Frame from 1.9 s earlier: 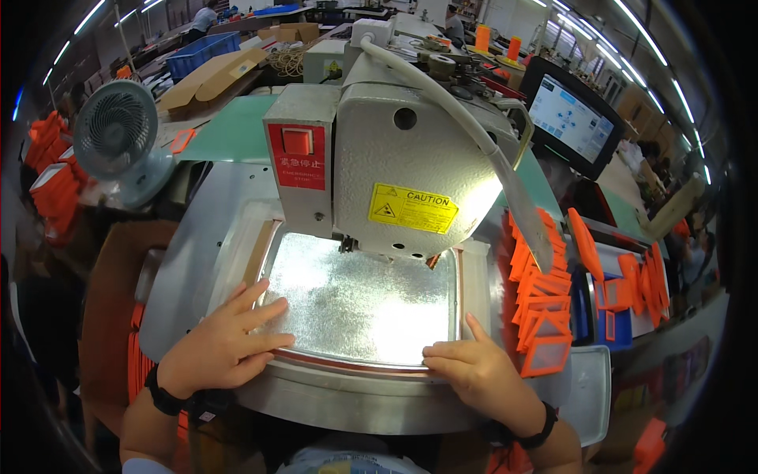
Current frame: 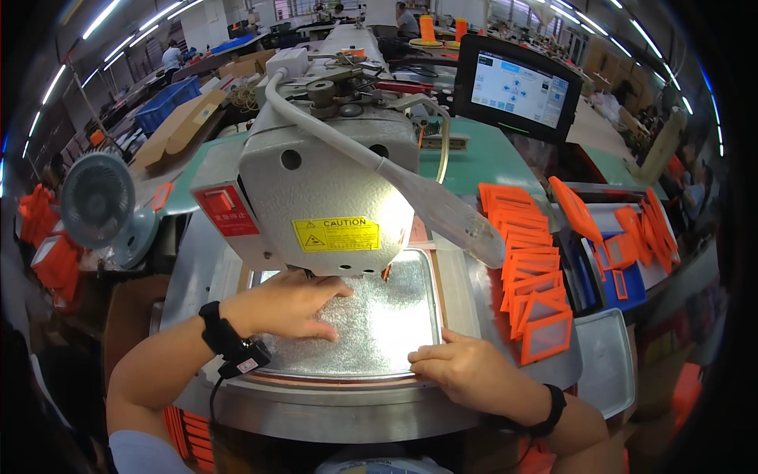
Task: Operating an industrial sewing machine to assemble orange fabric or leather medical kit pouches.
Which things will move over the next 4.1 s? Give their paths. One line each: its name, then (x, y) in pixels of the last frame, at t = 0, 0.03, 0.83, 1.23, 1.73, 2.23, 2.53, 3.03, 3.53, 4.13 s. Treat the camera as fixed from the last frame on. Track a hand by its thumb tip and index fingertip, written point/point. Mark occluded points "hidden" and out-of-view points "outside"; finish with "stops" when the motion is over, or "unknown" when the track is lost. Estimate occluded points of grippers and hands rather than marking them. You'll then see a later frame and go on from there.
left hand: (335, 339)/(346, 293) (336, 340)/(346, 294) (339, 337)/(347, 292) (340, 337)/(350, 297) (345, 335)/(358, 297) (318, 345)/(320, 315) (314, 345)/(318, 304) (358, 349)/(354, 297) (350, 387)/(354, 312) (338, 386)/(343, 309)
right hand: (432, 376)/(416, 368) (432, 376)/(416, 368) (432, 377)/(418, 369) (430, 376)/(418, 367) (430, 376)/(418, 367) (428, 376)/(419, 368) (431, 375)/(420, 368) (432, 376)/(419, 367) (432, 383)/(416, 371) (423, 313)/(430, 284)

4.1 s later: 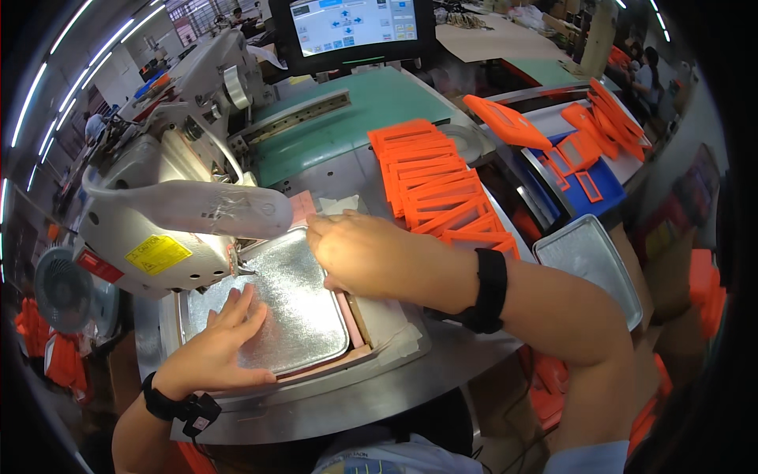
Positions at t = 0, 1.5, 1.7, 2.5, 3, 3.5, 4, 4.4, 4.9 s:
silver foil-lined pouch panel: (270, 308) (267, 323) (268, 324) (260, 309) (266, 311) (264, 319) (264, 318) (266, 320) (242, 328)
left hand: (275, 387)/(261, 310) (303, 378)/(293, 310) (303, 379)/(293, 310) (280, 368)/(274, 303) (289, 373)/(279, 306) (300, 377)/(290, 310) (301, 377)/(293, 310) (302, 377)/(293, 311) (274, 385)/(267, 323)
right hand: (335, 291)/(334, 258) (384, 332)/(337, 239) (384, 333)/(338, 238) (355, 329)/(324, 236) (369, 320)/(333, 237) (376, 329)/(331, 237) (375, 329)/(333, 238) (377, 335)/(338, 242) (345, 348)/(311, 259)

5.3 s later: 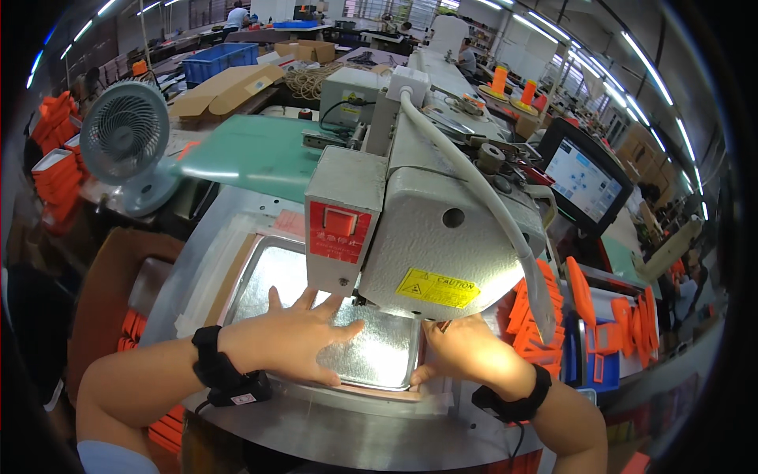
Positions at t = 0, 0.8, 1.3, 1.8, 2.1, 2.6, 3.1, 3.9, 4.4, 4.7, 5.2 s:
silver foil-lined pouch panel: (326, 320) (273, 255) (396, 335) (399, 335) (388, 334) (360, 351) (360, 354) (405, 338) (404, 339) (410, 337) (423, 330)
left hand: (333, 385)/(356, 328) (357, 334)/(353, 299) (376, 344)/(377, 315) (381, 346)/(385, 314) (379, 356)/(380, 312) (370, 411)/(375, 346) (379, 423)/(397, 398) (386, 430)/(392, 391) (380, 434)/(393, 393) (392, 429)/(399, 395) (384, 432)/(385, 398)
right hand: (411, 389)/(430, 321) (436, 335)/(423, 291) (457, 295)/(443, 267) (454, 319)/(445, 303) (449, 348)/(447, 291) (443, 409)/(458, 320) (439, 414)/(448, 336) (434, 405)/(457, 326) (434, 405)/(456, 326) (436, 403)/(456, 326) (453, 368)/(458, 325)

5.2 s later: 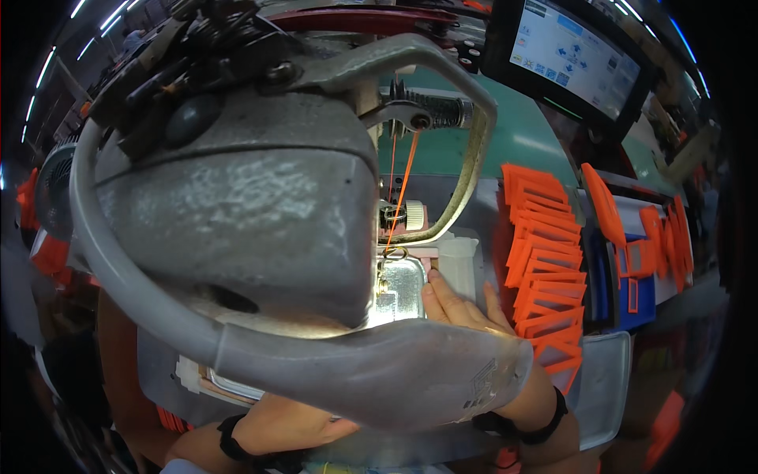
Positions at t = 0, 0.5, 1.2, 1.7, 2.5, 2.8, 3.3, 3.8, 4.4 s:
silver foil-lined pouch panel: (391, 299) (309, 354) (316, 342) (315, 338) (315, 334) (315, 335) (316, 332) (315, 326) (313, 323)
left hand: (363, 423)/(363, 382) (367, 418)/(353, 351) (376, 407)/(358, 344) (373, 407)/(362, 353) (365, 409)/(362, 362) (365, 409)/(362, 364) (373, 407)/(367, 360) (367, 400)/(369, 355) (363, 397)/(364, 355)
right hand: (432, 347)/(433, 288) (424, 389)/(429, 299) (430, 397)/(435, 284) (427, 395)/(435, 278) (423, 391)/(431, 275) (421, 394)/(430, 275) (427, 386)/(434, 275) (430, 383)/(437, 268) (434, 356)/(434, 265)

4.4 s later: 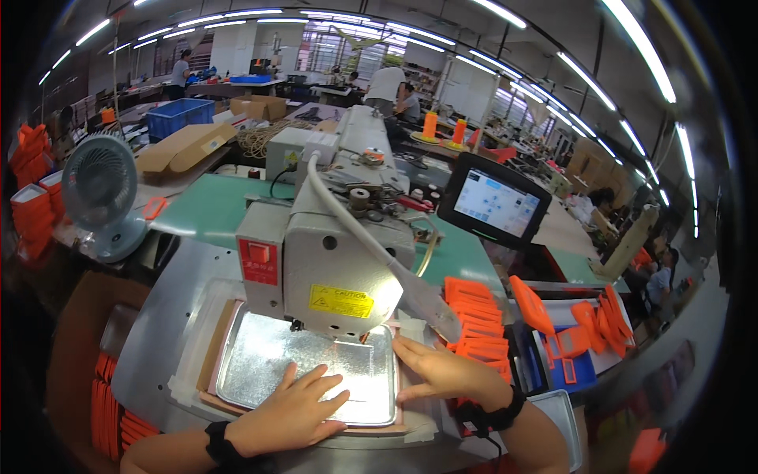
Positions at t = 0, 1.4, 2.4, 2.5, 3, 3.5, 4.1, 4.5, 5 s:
silver foil-lined pouch panel: (308, 367) (315, 368) (313, 366) (314, 367) (308, 366) (281, 362) (278, 341) (278, 327) (270, 325)
left hand: (344, 429)/(346, 396) (331, 423)/(332, 402) (338, 426)/(339, 400) (337, 426)/(340, 401) (340, 429)/(343, 398) (311, 426)/(316, 397) (303, 397)/(309, 372) (304, 372)/(311, 348) (305, 362)/(308, 340)
right hand: (400, 399)/(400, 337) (512, 257)/(510, 234) (486, 222)/(478, 189) (486, 221)/(478, 189) (491, 216)/(479, 186) (490, 219)/(481, 185) (489, 219)/(481, 182) (490, 219)/(481, 183) (484, 227)/(476, 202)

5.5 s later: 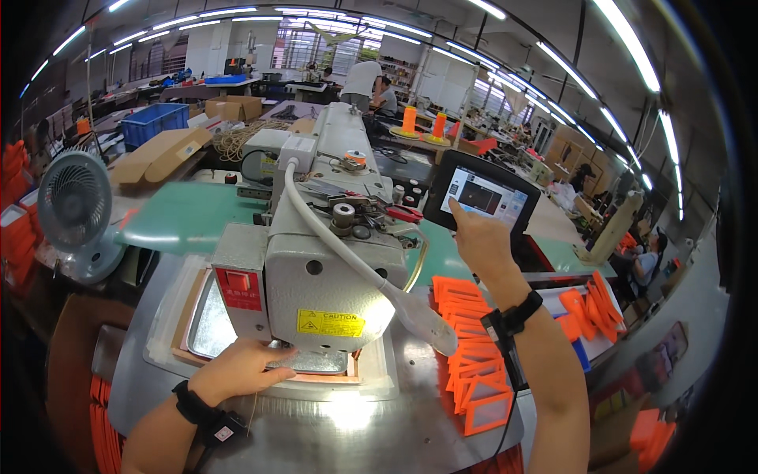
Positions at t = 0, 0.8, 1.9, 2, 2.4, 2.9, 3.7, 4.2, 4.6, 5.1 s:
silver foil-lined pouch panel: (261, 345) (251, 342) (241, 338) stops
red-handled thread snips: (400, 213) (400, 213) (400, 213) (400, 213) (402, 213) (374, 191) (364, 390) (316, 360) (344, 379) (377, 374)
left hand: (292, 376)/(292, 352) (295, 384)/(297, 359) (305, 353)/(296, 343) (304, 353)/(296, 342) (303, 348)/(299, 327) (300, 346)/(300, 333) (300, 347)/(293, 333) (301, 347)/(296, 338) (287, 338)/(286, 331) (295, 361)/(301, 355)
right hand: (460, 230)/(453, 202) (459, 237)/(452, 218) (443, 224)/(440, 215) (443, 224)/(440, 214) (432, 218)/(429, 211) (389, 193)/(381, 190) (387, 400)/(386, 387) (341, 374)/(342, 368) (356, 384)/(366, 370) (384, 370)/(366, 359)

